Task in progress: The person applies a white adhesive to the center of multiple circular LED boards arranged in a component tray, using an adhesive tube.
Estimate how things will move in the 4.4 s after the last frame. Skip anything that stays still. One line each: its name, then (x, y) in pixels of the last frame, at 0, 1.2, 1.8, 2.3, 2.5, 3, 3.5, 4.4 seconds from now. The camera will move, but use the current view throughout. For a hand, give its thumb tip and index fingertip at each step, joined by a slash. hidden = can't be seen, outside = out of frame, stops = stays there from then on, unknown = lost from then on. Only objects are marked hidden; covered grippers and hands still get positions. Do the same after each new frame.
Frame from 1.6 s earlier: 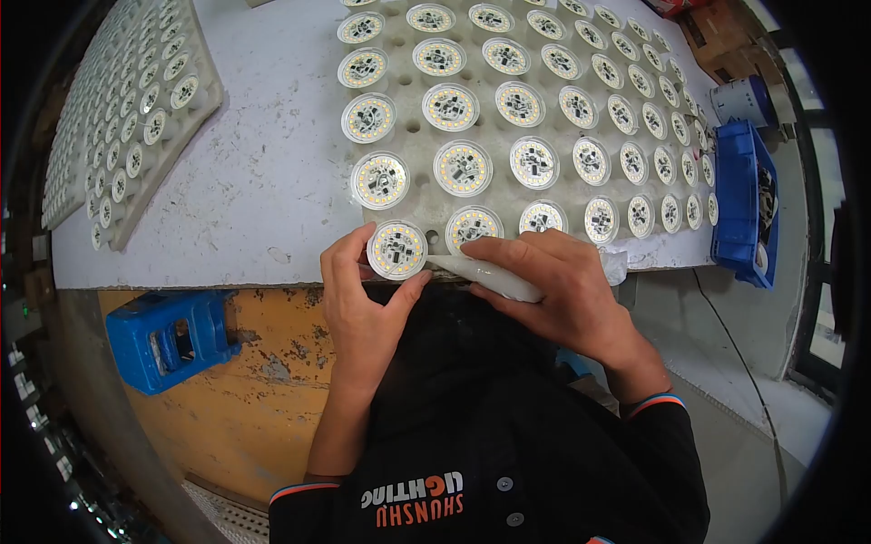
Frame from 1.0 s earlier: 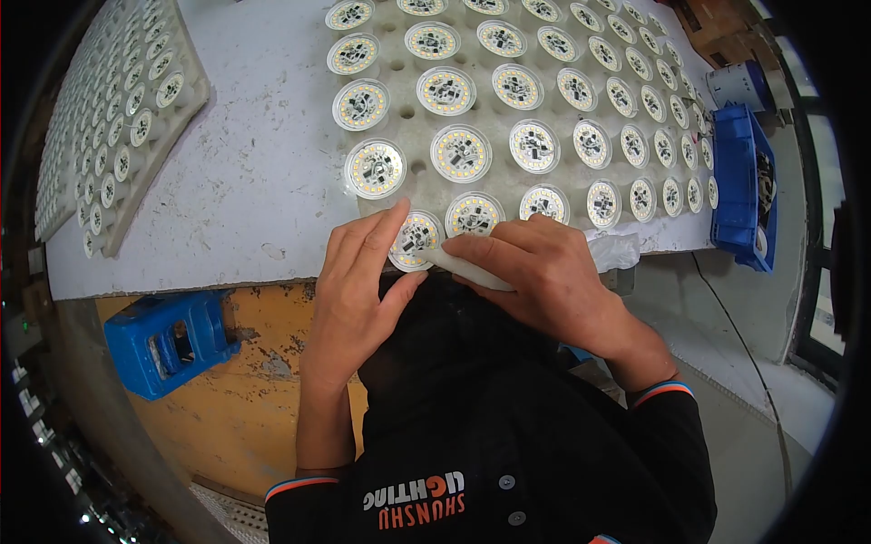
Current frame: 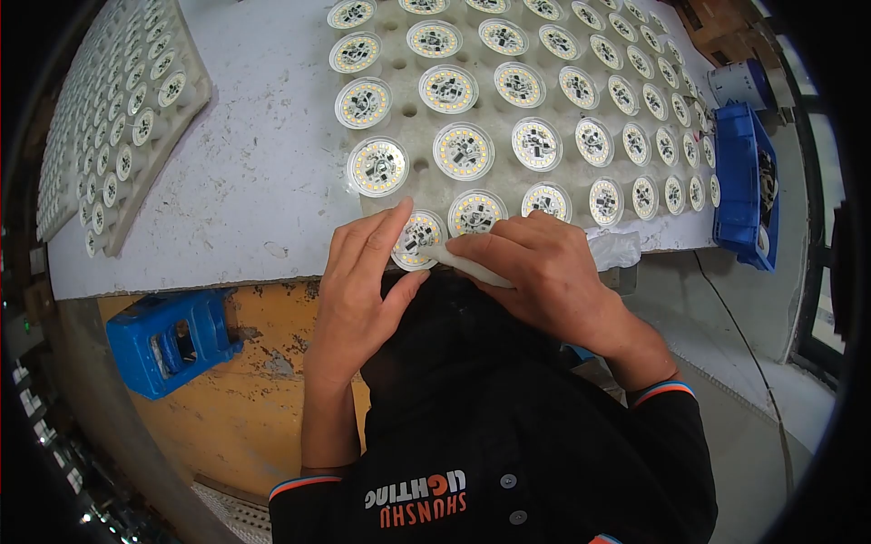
white adhesive tube: (474, 269) (527, 248) (519, 245) (526, 200) (495, 188) (443, 180) stops
right hand: (475, 277)/(466, 252) (514, 265)/(503, 227) (507, 270)/(494, 224) (509, 231)/(508, 173) (486, 213)/(471, 162) (441, 190)/(435, 162) (442, 187)/(439, 166) (444, 187)/(449, 171)

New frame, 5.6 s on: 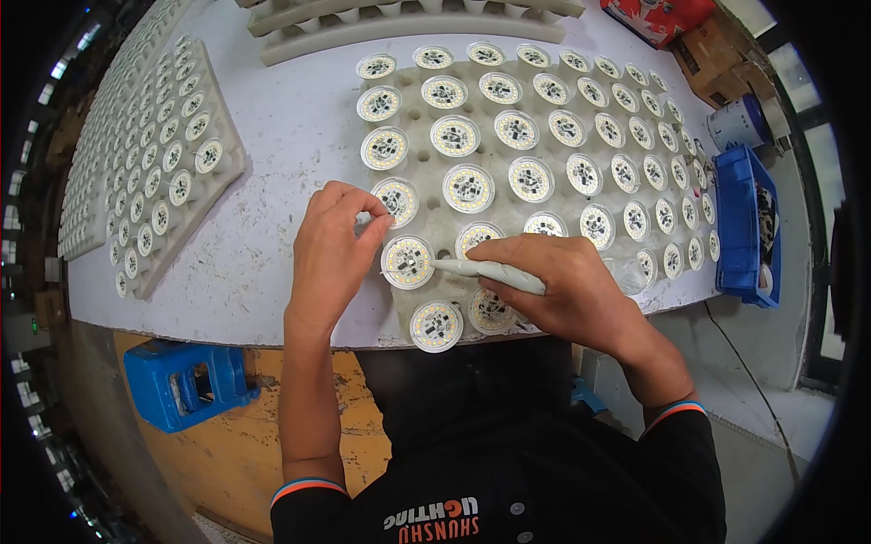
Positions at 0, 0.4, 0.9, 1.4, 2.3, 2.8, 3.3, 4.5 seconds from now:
white adhesive tube: (498, 273) (501, 270) (487, 239) (450, 215) (443, 215) (443, 214) (451, 207) (483, 198)
left hand: (381, 223)/(371, 212) (409, 188)/(407, 176) (381, 211)/(385, 174) (403, 235)/(389, 180) (409, 230)/(389, 186) (410, 231)/(390, 186) (399, 235)/(386, 179) (366, 165)/(353, 152)
right hand: (493, 288)/(478, 257) (498, 285)/(484, 252) (489, 257)/(480, 220) (453, 230)/(448, 202) (450, 226)/(451, 209) (447, 224)/(451, 206) (445, 218)/(444, 197) (470, 212)/(469, 185)

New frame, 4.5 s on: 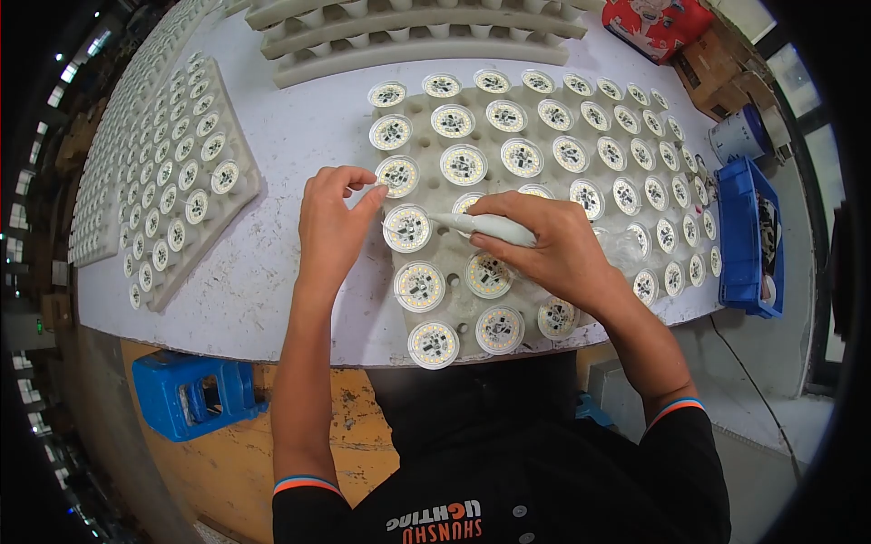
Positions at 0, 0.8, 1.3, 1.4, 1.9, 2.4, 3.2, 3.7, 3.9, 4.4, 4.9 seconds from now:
white adhesive tube: (490, 227) (516, 209) (522, 201) (519, 194) (467, 177) (450, 182) (446, 183) (448, 182) (452, 182) (474, 160) (475, 160)
left hand: (379, 192)/(366, 180) (436, 190)/(433, 182) (410, 188)/(371, 162) (407, 191)/(371, 165) (407, 204)/(378, 160) (410, 198)/(404, 150) stops
right hand: (477, 241)/(477, 215) (500, 222)/(502, 191) (507, 215)/(508, 181) (505, 210)/(507, 172) (465, 192)/(456, 161) (448, 194)/(442, 171) (446, 194)/(442, 177) (447, 190)/(448, 178) (446, 192)/(446, 180) (463, 166)/(457, 145) (466, 167)/(460, 148)

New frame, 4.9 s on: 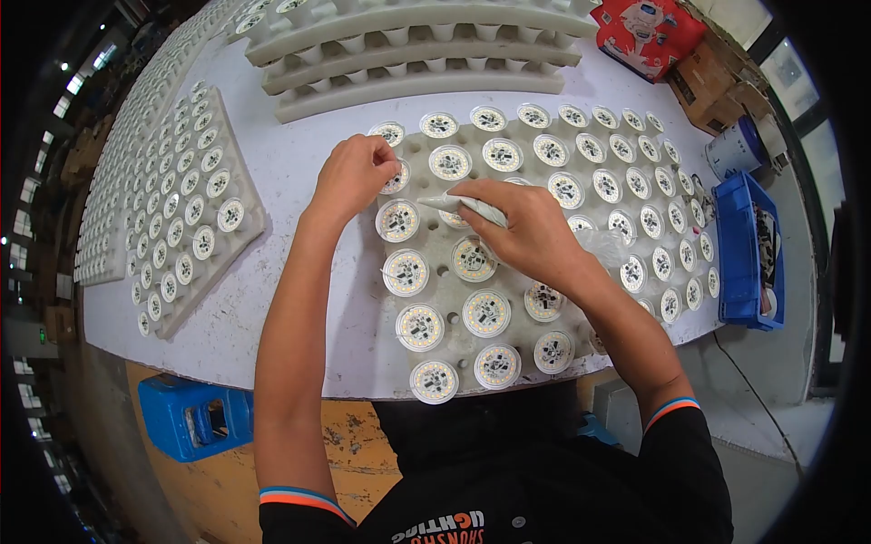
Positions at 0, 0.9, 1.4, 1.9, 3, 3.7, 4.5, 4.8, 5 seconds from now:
white adhesive tube: (471, 207) (459, 185) (437, 175) (432, 177) (441, 170) (458, 159) (452, 158) (455, 158) (455, 148)
left hand: (395, 169)/(385, 167) (398, 196)/(373, 170) (401, 197)/(390, 162) (399, 197)/(391, 161) (396, 197)/(389, 164) (388, 142)/(392, 133) (388, 125)/(383, 124) (355, 136)/(348, 136) (385, 148)/(378, 121)
right hand: (462, 214)/(456, 194) (449, 197)/(445, 172) (437, 187)/(432, 166) (436, 190)/(431, 173) (430, 177)/(433, 164) (446, 165)/(445, 151) (443, 168)/(444, 150) (446, 170)/(449, 148) (443, 159)/(443, 137)

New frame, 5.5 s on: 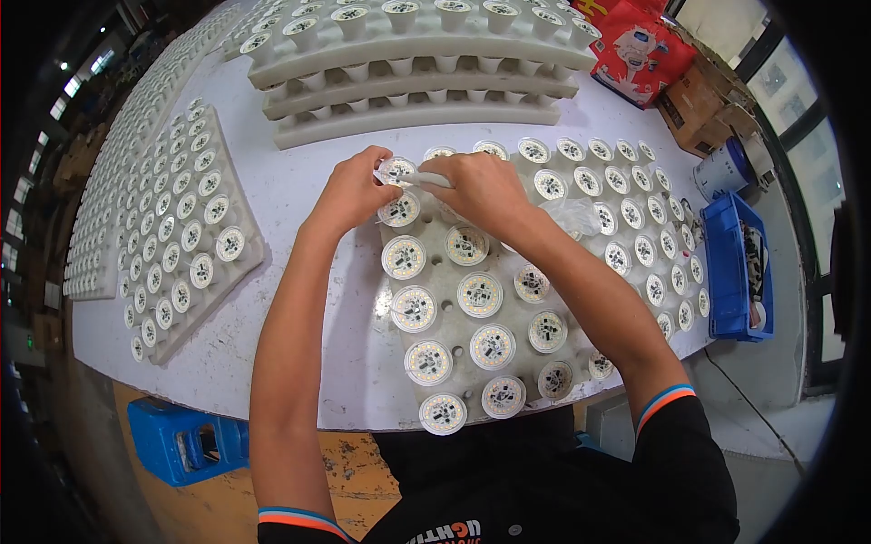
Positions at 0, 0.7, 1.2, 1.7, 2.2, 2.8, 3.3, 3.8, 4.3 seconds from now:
white adhesive tube: (430, 178) (424, 178) (425, 178) (439, 165) (662, 305) (630, 380) (623, 373) (617, 372) (644, 349)
left hand: (396, 195)/(386, 158) (399, 195)/(387, 159) (400, 195)/(387, 160) (396, 192)/(387, 157) (465, 359)/(467, 347) (477, 404)/(487, 393) (524, 413)/(531, 403) (499, 421)/(524, 390) (633, 414)/(612, 342)
right hand: (430, 191)/(423, 172) (423, 188)/(422, 175) (422, 188)/(423, 175) (426, 171)/(432, 158) (644, 317)/(646, 279) (617, 399)/(620, 367) (612, 392)/(611, 360) (608, 388)/(606, 357) (683, 387)/(677, 342)

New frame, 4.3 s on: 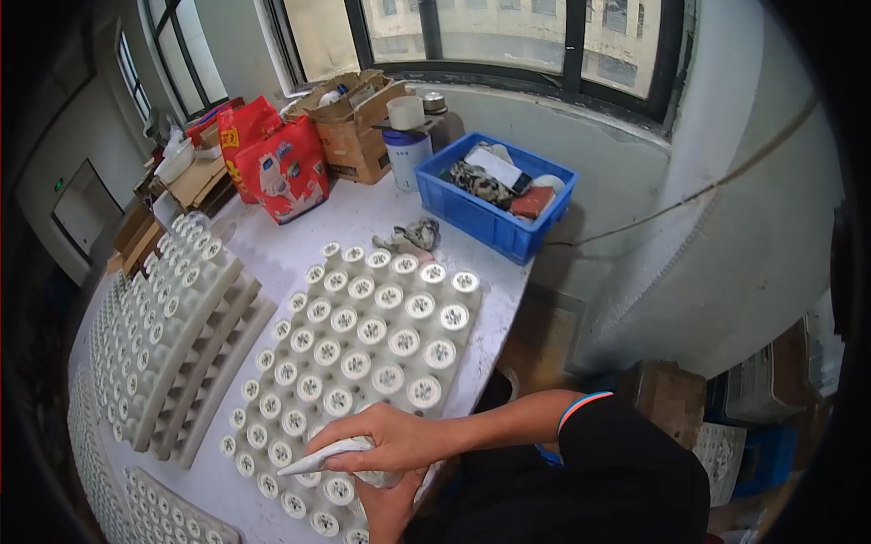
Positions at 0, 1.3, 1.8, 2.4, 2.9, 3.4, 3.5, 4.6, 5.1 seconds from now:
white adhesive tube: (333, 452) (354, 263) (374, 280) (391, 261) (384, 254) (407, 251) (406, 245) (399, 243) (381, 289)
black-framed sliding window: (504, 30) outside (493, 7) (473, 2) outside (421, 4) (415, 3) (387, 7) (387, 7)
worn cardboard box of containers: (354, 126) (354, 126) (354, 126) (354, 126) (354, 126) (354, 126) (354, 126) (347, 116) (342, 112)
left hand: (420, 461)/(368, 434) (386, 243)/(352, 269) (405, 269)/(374, 285) (427, 237)/(377, 280) (417, 232)/(371, 275) (438, 234)/(402, 265) (437, 226)/(402, 257) (429, 219)/(408, 256) (398, 276)/(387, 296)
right hand: (333, 470)/(309, 451) (565, 39)/(578, 30) (582, 49)/(604, 54) (550, 42)/(571, 44) (510, 37)/(536, 33) (488, 37)/(512, 28) (484, 36)/(507, 28) (351, 119)/(358, 114) (358, 113)/(371, 108)

